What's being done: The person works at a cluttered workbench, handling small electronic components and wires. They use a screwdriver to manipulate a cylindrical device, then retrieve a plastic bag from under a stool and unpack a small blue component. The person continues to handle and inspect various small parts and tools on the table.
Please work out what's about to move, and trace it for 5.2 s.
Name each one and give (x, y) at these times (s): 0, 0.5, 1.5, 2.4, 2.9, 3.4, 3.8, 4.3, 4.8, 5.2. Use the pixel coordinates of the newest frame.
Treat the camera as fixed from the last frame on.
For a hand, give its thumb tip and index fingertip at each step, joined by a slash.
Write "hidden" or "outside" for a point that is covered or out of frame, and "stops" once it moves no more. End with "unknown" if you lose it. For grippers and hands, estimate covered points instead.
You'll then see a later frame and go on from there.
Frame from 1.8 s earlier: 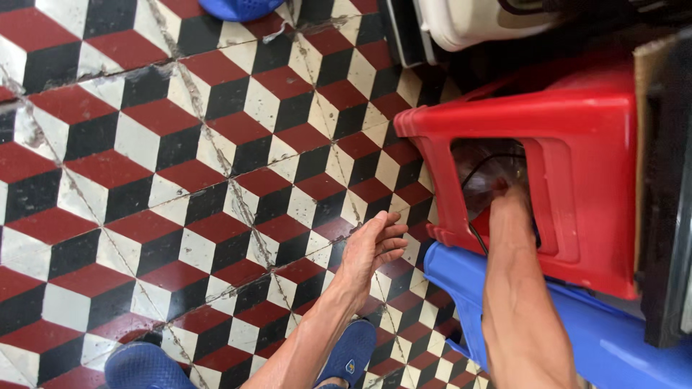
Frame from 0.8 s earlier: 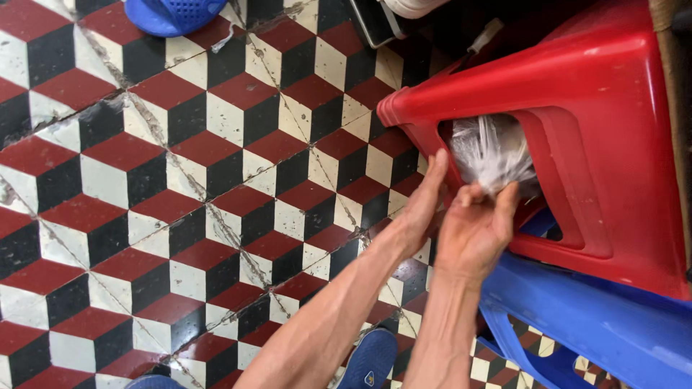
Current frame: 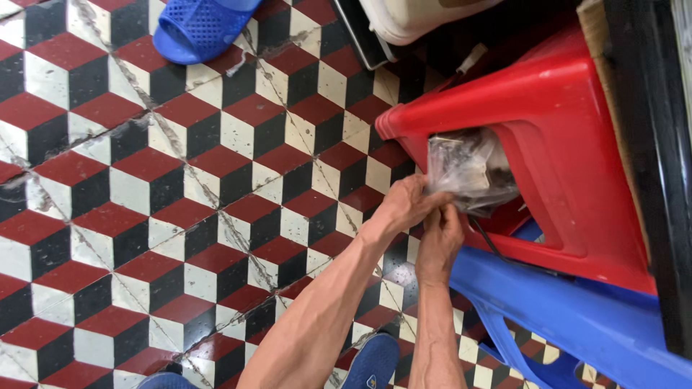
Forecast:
large clear plastic bag of metal plates: (471, 170) (473, 169) (441, 192) (436, 260) outside hidden hidden hidden hidden hidden
left hand: (450, 193)/(446, 185) (444, 191)/(449, 181) (410, 205)/(420, 207) (433, 326)/(406, 276) outside unknown
right hand: (434, 200)/(429, 198) (533, 162)/(533, 155) (445, 238)/(465, 222) (454, 286)/(427, 263) outside unknown

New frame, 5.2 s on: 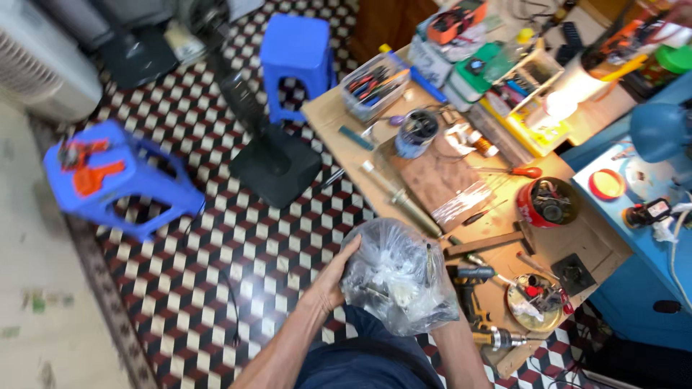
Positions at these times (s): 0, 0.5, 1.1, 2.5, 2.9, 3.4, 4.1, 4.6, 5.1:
large clear plastic bag of metal plates: (398, 276) (428, 199) (438, 174) (448, 149) (448, 153) (444, 144) (441, 152) (446, 150) (452, 150)
left hand: (357, 237)/(376, 242) (409, 166)/(417, 172) (410, 162)/(410, 150) (444, 157)/(444, 158) (443, 152)/(441, 155) (440, 149)/(440, 149) (440, 156)/(436, 161) (441, 157)/(436, 164) (458, 126)/(455, 136)
right hand: (430, 244)/(408, 241) (480, 196)/(446, 199) (485, 187)/(478, 192) (455, 163)/(457, 164) (446, 159)/(438, 167) (458, 156)/(455, 162) (448, 166)/(450, 169) (448, 153)/(451, 155) (452, 161)/(454, 161)

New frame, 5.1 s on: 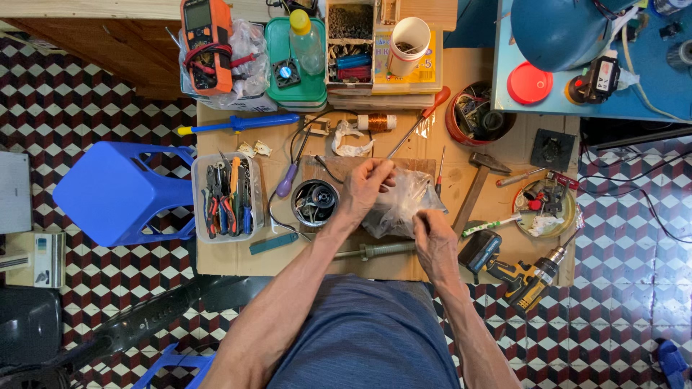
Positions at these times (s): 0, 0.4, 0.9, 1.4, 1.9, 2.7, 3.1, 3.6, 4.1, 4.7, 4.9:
large clear plastic bag of metal plates: (402, 201) (393, 205) (402, 205) (397, 206) (394, 203) (396, 210) (394, 211) (397, 226) (398, 214) stops
small clear plastic bag of parts: hidden hidden (407, 209) (407, 209) (410, 213) (402, 212) (382, 178) (390, 190) (449, 171) (457, 162) (461, 160)
left hand: (382, 167)/(386, 170) (383, 207)/(383, 201) (371, 193)/(368, 184) (397, 169)/(395, 165) (395, 213)/(395, 208) (391, 210)/(382, 200) (360, 181)/(358, 181) (356, 180)/(371, 174) (418, 163)/(430, 161) (452, 176)/(448, 159) (457, 172)/(454, 153)
right hand: (417, 220)/(418, 215) (432, 206)/(432, 197) (462, 235)/(461, 242) (424, 219)/(424, 211) (438, 245)/(439, 247) (440, 234)/(441, 230) (428, 235)/(434, 219) (444, 207)/(427, 194) (480, 189)/(473, 178) (490, 175)/(479, 166) (490, 177)/(479, 167)

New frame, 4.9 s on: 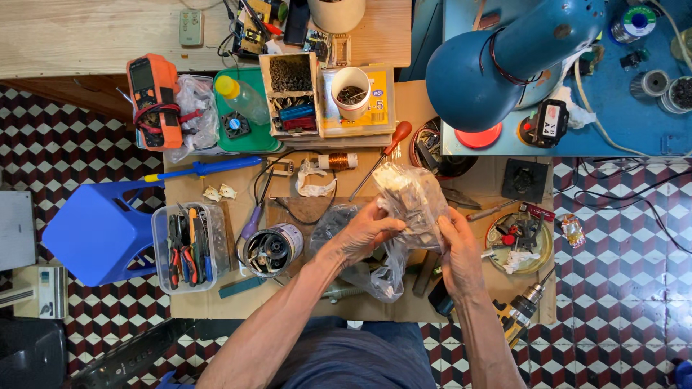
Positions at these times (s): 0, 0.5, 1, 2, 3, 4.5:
large clear plastic bag of metal plates: (362, 254) (362, 254) (362, 254) (362, 254) (353, 241) (355, 259)
small clear plastic bag of parts: (412, 204) (418, 208) (453, 251) (516, 188) (482, 172) (482, 172)
left hand: (402, 223)/(407, 196) (416, 215)/(416, 209) (430, 280)/(469, 275) (378, 258)/(366, 222) (302, 230)/(315, 221) (282, 244)/(284, 254)
right hand: (445, 220)/(437, 207) (445, 227)/(440, 210) (483, 242)/(462, 231) (546, 172)/(535, 165) (393, 263)/(404, 234) (369, 285)/(368, 272)

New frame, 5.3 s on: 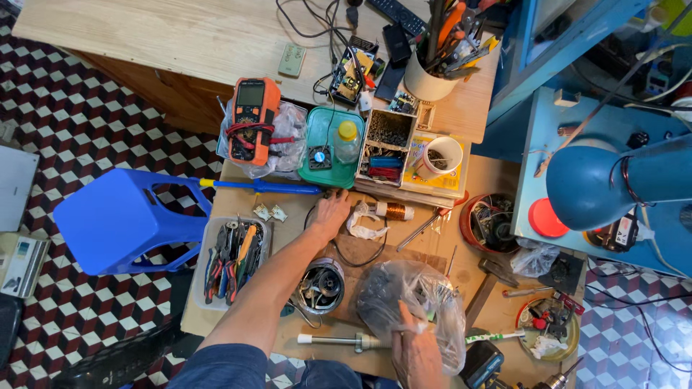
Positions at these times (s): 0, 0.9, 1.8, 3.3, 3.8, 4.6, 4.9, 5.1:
large clear plastic bag of metal plates: (411, 308) (431, 314) stops
small cream bobbin with blue tape: (338, 196) (466, 246) (496, 251) (478, 263) (475, 258) (478, 266) (473, 256) (473, 253)
left hand: (333, 222)/(347, 198) (478, 263)/(467, 230) (499, 263)/(496, 250) (462, 248)/(464, 252) (461, 250)/(463, 254) (467, 257)/(467, 256) (464, 257)/(457, 246) (466, 256)/(459, 241)
right hand: (394, 333)/(403, 303) (507, 284)/(502, 273) (513, 260)/(517, 245) (509, 266)/(488, 256) (505, 264)/(485, 255) (503, 272)/(486, 255) (503, 274)/(490, 255) (499, 273)/(487, 266)

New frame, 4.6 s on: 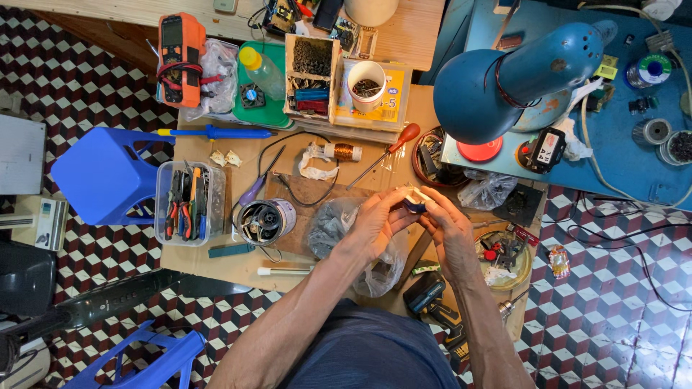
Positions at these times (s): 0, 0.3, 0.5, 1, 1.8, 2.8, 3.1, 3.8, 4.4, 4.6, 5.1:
large clear plastic bag of metal plates: (351, 244) (351, 244) (351, 244) (351, 244) (351, 244) (363, 240) (355, 252) (347, 249) (335, 253) stops
small cream bobbin with blue tape: (415, 200) (408, 189) (406, 186) (402, 183) (409, 184) (314, 252) (340, 257) (315, 238) (319, 232) (312, 239) (298, 259)
gray slotted metal plate: hidden hidden hidden hidden hidden hidden hidden hidden (362, 253) (362, 251) (329, 256)
left hand: (402, 191)/(407, 191) (393, 190)/(395, 180) (391, 188)/(393, 174) (392, 184)/(389, 170) (402, 189)/(402, 172) (296, 242)/(311, 225) (345, 243)/(349, 245) (313, 239)/(318, 204) (314, 235)/(322, 213) (305, 235)/(324, 215) (293, 254)/(318, 249)
right hand: (433, 204)/(424, 188) (433, 206)/(427, 187) (429, 205)/(422, 199) (420, 201)/(416, 195) (425, 200)/(413, 198) (332, 254)/(333, 230) (312, 283)/(311, 273) (346, 251)/(354, 232) (367, 261)/(375, 248) (373, 267)/(381, 256) (338, 278)/(346, 264)

